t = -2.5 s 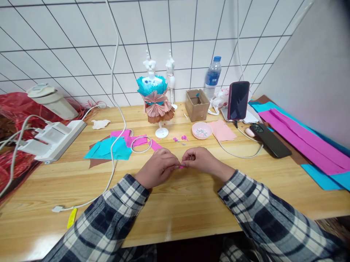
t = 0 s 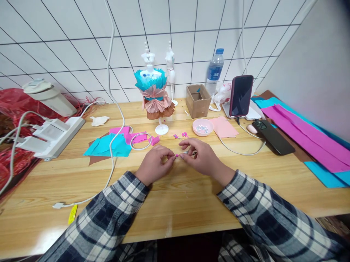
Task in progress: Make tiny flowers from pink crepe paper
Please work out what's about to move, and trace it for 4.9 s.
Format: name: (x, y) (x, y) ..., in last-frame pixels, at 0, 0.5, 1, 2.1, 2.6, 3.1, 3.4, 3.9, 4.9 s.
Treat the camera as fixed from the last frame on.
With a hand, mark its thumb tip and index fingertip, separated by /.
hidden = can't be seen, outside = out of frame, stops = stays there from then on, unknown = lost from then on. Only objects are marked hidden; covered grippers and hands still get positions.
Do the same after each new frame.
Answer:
left hand: (175, 157)/(175, 160) (177, 158)/(177, 161) (177, 159)/(177, 161) (177, 158)/(176, 160) (177, 157)/(176, 159) (179, 158)/(179, 153) (177, 157)/(176, 157) (175, 156)/(173, 158) (178, 161)/(178, 160)
right hand: (181, 156)/(179, 147) (178, 158)/(181, 157) (178, 158)/(181, 158) (180, 158)/(180, 157) (181, 155)/(179, 148) (181, 155)/(181, 157) stops

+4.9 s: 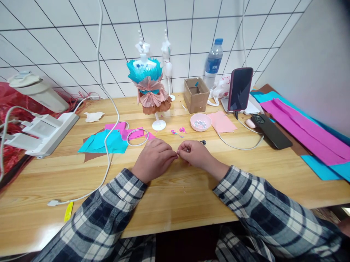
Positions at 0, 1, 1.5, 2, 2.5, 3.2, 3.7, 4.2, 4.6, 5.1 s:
small folded pink crepe paper piece: (178, 155) (175, 150) (173, 153) (174, 149) (174, 149) (174, 150) (172, 153) (173, 150) (176, 147) (173, 149)
left hand: (175, 156)/(175, 156) (174, 150)/(173, 153) (173, 152)/(173, 155) (172, 149)/(172, 148) (174, 149)/(174, 151) (174, 149)/(174, 148) (174, 148)/(170, 152) (174, 147)/(174, 144) (176, 150)/(175, 153) (173, 147)/(173, 146)
right hand: (179, 153)/(179, 154) (178, 149)/(175, 144) (175, 154)/(176, 154) (177, 149)/(178, 150) (176, 150)/(177, 151) (176, 151)/(176, 152) (174, 152)/(176, 153) (175, 148)/(178, 150) (178, 147)/(177, 139) (176, 150)/(177, 151)

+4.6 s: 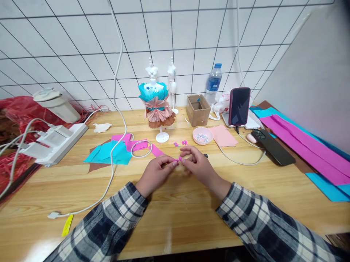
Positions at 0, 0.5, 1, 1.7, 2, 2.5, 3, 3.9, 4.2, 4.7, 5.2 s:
small folded pink crepe paper piece: (179, 160) (176, 162) (176, 162) (177, 165) (178, 165) (175, 163) (172, 156) stops
small black thread snips: (205, 156) (205, 156) (205, 156) (198, 158) (195, 159) (190, 160) (185, 158) (179, 160) stops
left hand: (179, 163)/(178, 166) (176, 161)/(176, 159) (178, 162)/(176, 161) (175, 166)/(174, 163) (177, 165)/(177, 157) (176, 164)/(175, 166) (173, 158)/(172, 160) stops
right hand: (181, 160)/(180, 152) (179, 163)/(180, 165) (178, 161)/(179, 160) (179, 166)/(177, 165) (181, 162)/(179, 163) (186, 160)/(185, 154) (184, 157)/(186, 161) (180, 159)/(182, 164) stops

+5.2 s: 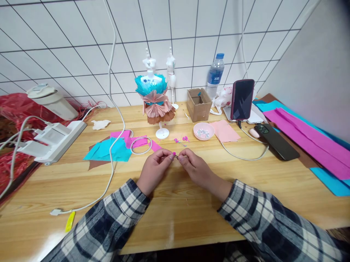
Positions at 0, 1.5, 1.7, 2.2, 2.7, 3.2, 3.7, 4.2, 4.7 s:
small folded pink crepe paper piece: (174, 154) (179, 160) (178, 158) (176, 155) (182, 169) (183, 170) (183, 170) (182, 169) (180, 166)
small black thread snips: (178, 157) (191, 153) (193, 151) (188, 148) (190, 167) stops
left hand: (175, 156)/(174, 157) (179, 161)/(181, 160) (178, 160)/(179, 158) (177, 159)/(177, 157) (182, 170)/(183, 170) (183, 171)/(184, 172) (183, 171)/(183, 172) (182, 171)/(183, 172) (180, 168)/(182, 168)
right hand: (179, 157)/(181, 162) (183, 159)/(181, 154) (183, 157)/(182, 153) (189, 148)/(189, 156) (187, 159)/(195, 172) (186, 161)/(195, 171) (187, 160)/(195, 171) (186, 161)/(195, 171) (189, 161)/(201, 170)

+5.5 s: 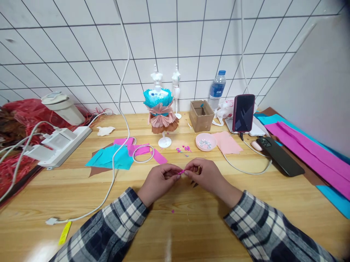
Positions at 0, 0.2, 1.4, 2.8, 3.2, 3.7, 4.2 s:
small folded pink crepe paper piece: (182, 172) (181, 172) (181, 165) (181, 168) stops

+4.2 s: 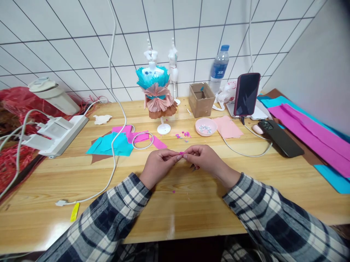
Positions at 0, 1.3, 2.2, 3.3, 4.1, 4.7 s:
small folded pink crepe paper piece: (182, 154) (183, 153) (183, 158) (182, 158) (177, 151) (174, 147)
tiny pale blue-gray strip: (186, 141) (186, 141) (186, 141) (186, 141) (184, 148) (182, 154)
left hand: (182, 156)/(182, 156) (183, 155)/(182, 151) (182, 160)/(181, 161) (182, 159)/(181, 157) (177, 152)/(176, 156) (173, 148)/(172, 151)
right hand: (183, 157)/(183, 158) (186, 153)/(187, 155) (184, 159)/(182, 153) (186, 158)/(185, 158) (182, 139)/(184, 139) (182, 149)/(183, 152)

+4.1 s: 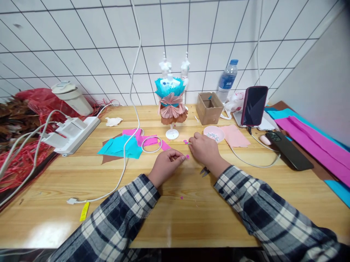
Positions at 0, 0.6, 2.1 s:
small folded pink crepe paper piece: (187, 156) (184, 152) (182, 151)
left hand: (187, 157)/(185, 161) (184, 153)/(181, 156) (182, 152)/(179, 155)
right hand: (191, 145)/(192, 145) (193, 155)/(193, 158) (191, 158)/(191, 159)

